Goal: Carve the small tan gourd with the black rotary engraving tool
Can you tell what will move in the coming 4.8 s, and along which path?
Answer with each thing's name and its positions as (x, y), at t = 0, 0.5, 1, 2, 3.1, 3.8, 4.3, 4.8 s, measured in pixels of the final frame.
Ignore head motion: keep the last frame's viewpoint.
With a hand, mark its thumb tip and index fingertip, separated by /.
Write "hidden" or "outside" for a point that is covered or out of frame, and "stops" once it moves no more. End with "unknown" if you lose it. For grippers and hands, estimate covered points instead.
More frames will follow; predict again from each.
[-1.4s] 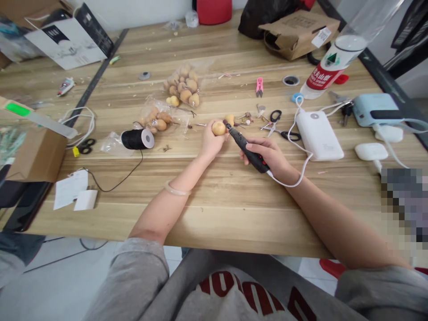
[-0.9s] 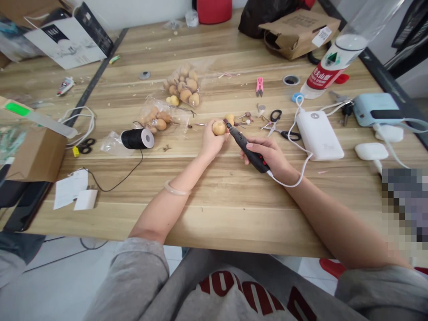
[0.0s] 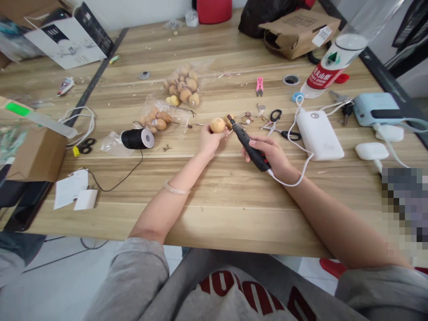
left hand: (230, 131)/(224, 127) (221, 111)/(219, 121) (209, 106)/(221, 122) (214, 115)/(222, 125) stops
right hand: (248, 143)/(242, 144) (252, 139)/(248, 143) (248, 145)/(241, 144) (244, 151)/(237, 146) stops

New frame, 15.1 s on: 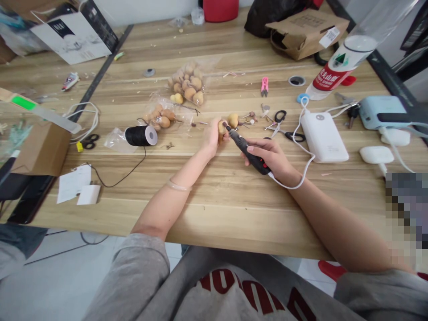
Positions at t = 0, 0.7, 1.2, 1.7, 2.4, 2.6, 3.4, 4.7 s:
left hand: (220, 116)/(225, 125) (221, 116)/(227, 122) (222, 117)/(224, 122) (222, 119)/(223, 123) (222, 119)/(222, 123) (220, 118)/(222, 122) (215, 111)/(222, 123) (213, 111)/(222, 123)

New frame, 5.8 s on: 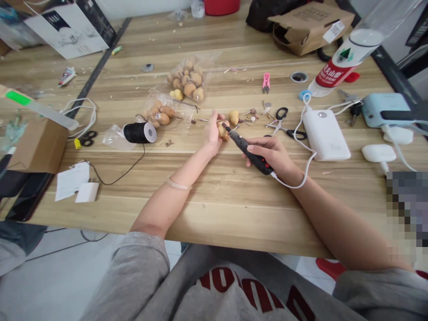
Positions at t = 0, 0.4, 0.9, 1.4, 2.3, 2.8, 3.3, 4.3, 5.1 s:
black rotary engraving tool: (249, 151) (250, 151) (249, 153) (248, 151) (252, 149) (261, 136) (256, 136) (248, 151) (246, 152)
left hand: (214, 108)/(223, 118) (216, 109)/(223, 119) (216, 110)/(223, 120) (215, 110)/(222, 120) (216, 109)/(221, 120) (216, 107)/(223, 120) (216, 108)/(223, 120) (205, 104)/(220, 112) (205, 106)/(221, 112)
right hand: (246, 149)/(241, 148) (246, 149)/(241, 147) (245, 151)/(241, 149) (246, 150)/(241, 148) (249, 145)/(242, 141) (261, 135)/(255, 128) (257, 151)/(250, 120) (250, 159)/(240, 142) (248, 160)/(236, 143)

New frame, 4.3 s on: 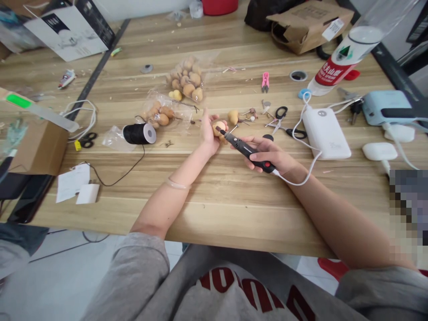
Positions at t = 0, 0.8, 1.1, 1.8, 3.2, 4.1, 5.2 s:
left hand: (204, 105)/(219, 112) (205, 107)/(220, 112) (205, 107)/(220, 114) (204, 107)/(220, 112) (206, 107)/(222, 113) (209, 115)/(217, 118) (207, 114)/(217, 118)

